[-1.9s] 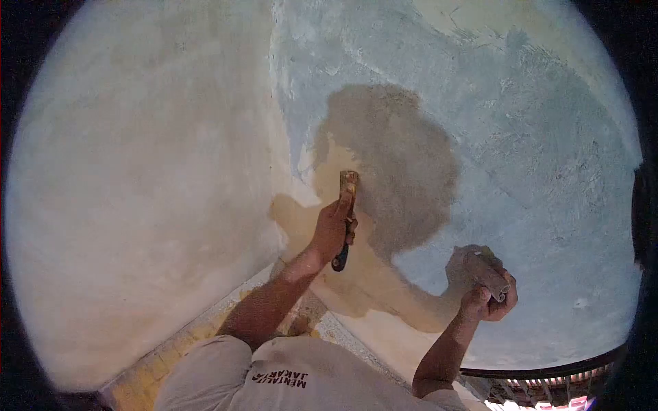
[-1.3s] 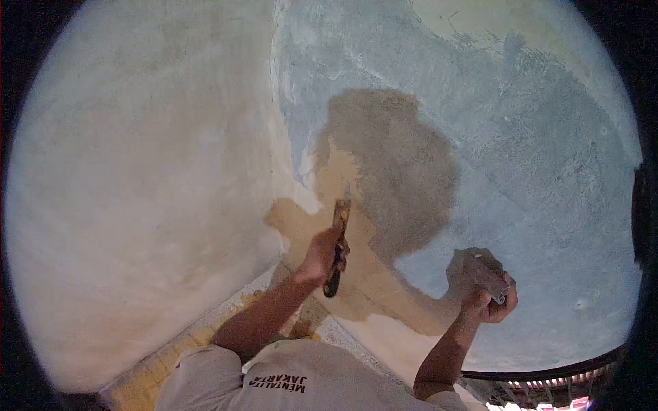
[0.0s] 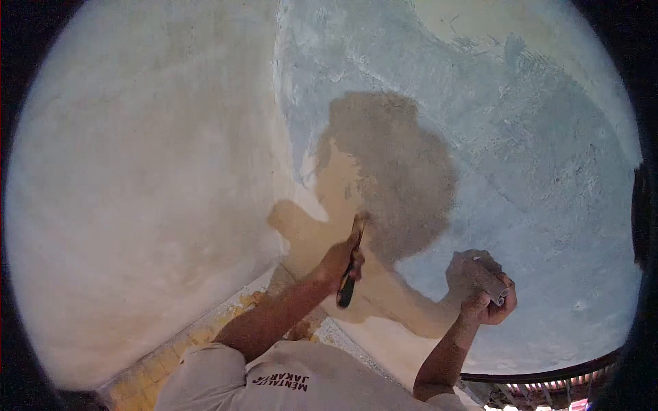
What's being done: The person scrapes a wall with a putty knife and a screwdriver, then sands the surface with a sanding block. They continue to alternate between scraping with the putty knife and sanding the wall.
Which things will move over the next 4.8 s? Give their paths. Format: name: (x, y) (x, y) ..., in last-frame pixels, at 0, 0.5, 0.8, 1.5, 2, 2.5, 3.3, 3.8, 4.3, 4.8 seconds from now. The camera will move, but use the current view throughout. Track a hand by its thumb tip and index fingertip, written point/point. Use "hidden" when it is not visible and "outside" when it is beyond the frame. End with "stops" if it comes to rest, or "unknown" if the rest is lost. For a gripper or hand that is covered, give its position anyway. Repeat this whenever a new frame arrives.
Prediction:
putty knife with black handle: (353, 258) (355, 244) (346, 267) (343, 240) (338, 253) (338, 259) (332, 237) (323, 244) (330, 250) (341, 237)
left hand: (355, 231)/(357, 254) (354, 216)/(358, 238) (349, 235)/(350, 258) (345, 213)/(347, 237) (343, 228)/(343, 250) (343, 232)/(342, 254) (337, 211)/(337, 237) (333, 217)/(329, 239) (340, 219)/(336, 241) (345, 217)/(343, 239)

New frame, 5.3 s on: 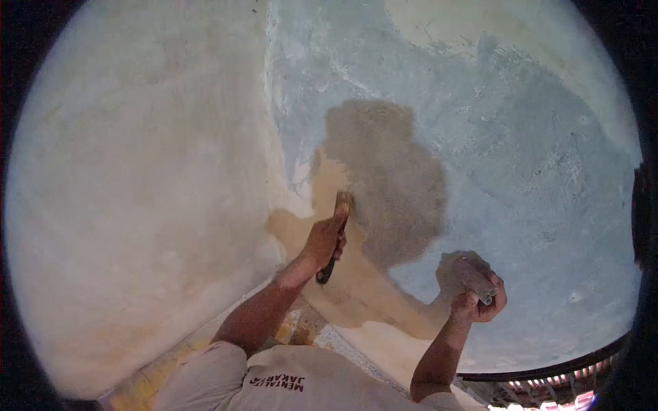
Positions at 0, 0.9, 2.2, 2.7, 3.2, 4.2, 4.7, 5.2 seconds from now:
putty knife with black handle: (335, 236) (345, 266) (247, 256) (242, 251) (235, 253) (226, 242) stops
rolled gray sandpaper: (476, 282) (477, 284) (334, 174) (349, 188) (345, 184) (361, 178) (365, 168) (341, 176)
left hand: (340, 214)/(337, 238) (347, 236)/(349, 260) (254, 240)/(252, 257) (251, 235)/(247, 253) (246, 240)/(238, 257) (236, 228)/(229, 245) (239, 223)/(232, 239) (240, 225)/(233, 241)
right hand: (471, 301)/(494, 277) (473, 301)/(496, 279) (337, 193)/(330, 177) (349, 214)/(342, 195) (342, 207)/(337, 189) (359, 190)/(351, 170) (354, 198)/(353, 176) (333, 202)/(329, 182)

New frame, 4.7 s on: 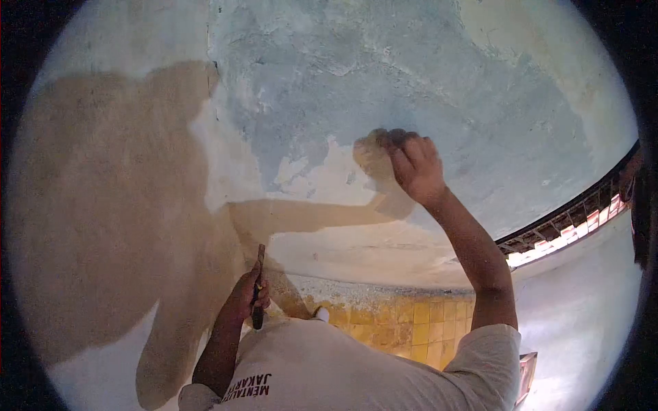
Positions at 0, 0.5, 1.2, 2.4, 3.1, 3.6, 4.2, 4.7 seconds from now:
putty knife with black handle: (258, 286) (256, 287) (238, 294) (293, 300) (320, 269) (363, 263) (362, 217) (361, 222)
rolled gray sandpaper: (392, 144) (367, 159) (352, 190) (307, 268) (299, 244) (294, 178) (288, 144) (288, 144)
left hand: (255, 264)/(261, 285) (253, 264)/(259, 285) (232, 271)/(241, 290) (306, 278)/(308, 272) (310, 248)/(312, 245) (305, 194)/(307, 200) (293, 159)/(294, 153) (295, 158)/(295, 152)
right hand: (391, 176)/(384, 156) (371, 188)/(360, 171) (357, 200)/(348, 188) (321, 263)/(320, 256) (317, 273)/(319, 270) (363, 254)/(360, 257) (360, 206)/(357, 216) (359, 209)/(355, 219)

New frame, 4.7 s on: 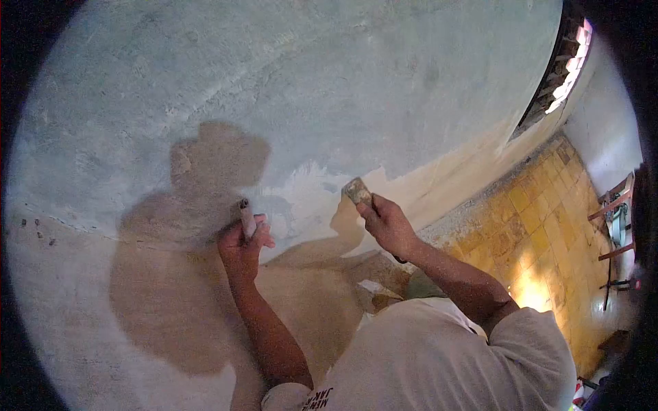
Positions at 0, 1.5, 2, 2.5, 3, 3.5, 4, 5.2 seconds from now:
putty knife with black handle: (376, 217) (390, 239) (385, 239) (374, 220) (371, 221) (370, 221) stops
right hand: (362, 207)/(369, 216) (369, 223)/(376, 234) (365, 222)/(372, 232) (362, 215)/(370, 223) (356, 205)/(365, 217) (354, 210)/(362, 221) stops

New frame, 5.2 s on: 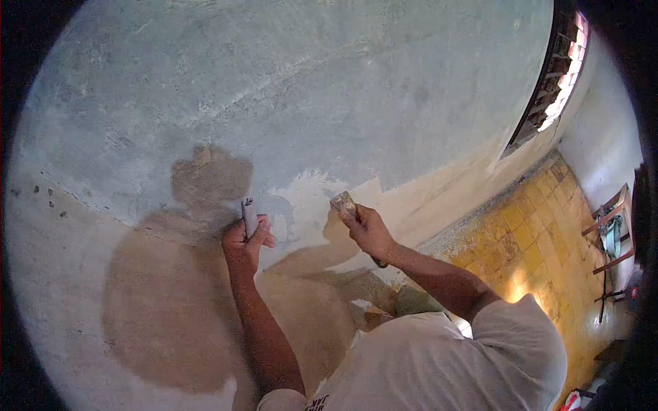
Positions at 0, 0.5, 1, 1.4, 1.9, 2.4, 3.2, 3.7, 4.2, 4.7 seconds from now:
putty knife with black handle: (360, 228) (366, 225) (370, 223) (366, 220) (364, 227) (379, 236) (376, 236) (379, 231) (374, 216) (372, 214)
rolled gray sandpaper: (250, 218) (252, 220) (250, 228) (253, 227) (275, 244) (269, 241) (250, 220) stops
left hand: (265, 222)/(266, 220) (266, 226)/(266, 221) (266, 232)/(264, 227) (266, 231)/(264, 225) (286, 251)/(283, 248) (280, 249)/(277, 247) (261, 228)/(258, 225) stops
right hand: (347, 217)/(355, 226) (352, 210)/(361, 223) (355, 213)/(361, 223) (352, 211)/(360, 221) (346, 217)/(357, 223) (358, 222)/(367, 230) (356, 221)/(364, 229) (359, 217)/(367, 226) (358, 207)/(366, 215) (357, 205)/(369, 214)

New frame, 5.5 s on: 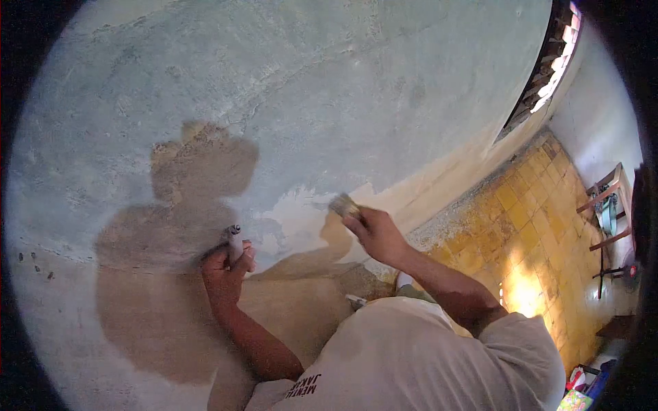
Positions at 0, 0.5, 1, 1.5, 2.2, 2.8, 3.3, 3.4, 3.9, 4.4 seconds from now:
putty knife with black handle: (367, 227) (361, 224) (365, 226) (369, 222) (370, 221) (362, 226) (362, 228) (371, 236) (388, 238) (384, 228)
right hand: (350, 220)/(365, 230) (342, 220)/(358, 227) (342, 215)/(356, 222) (349, 212)/(365, 217) (351, 215)/(366, 219) (341, 218)/(355, 220) (340, 224)/(357, 229) (351, 228)/(364, 232) (370, 226)/(380, 232) (367, 215)/(378, 219)

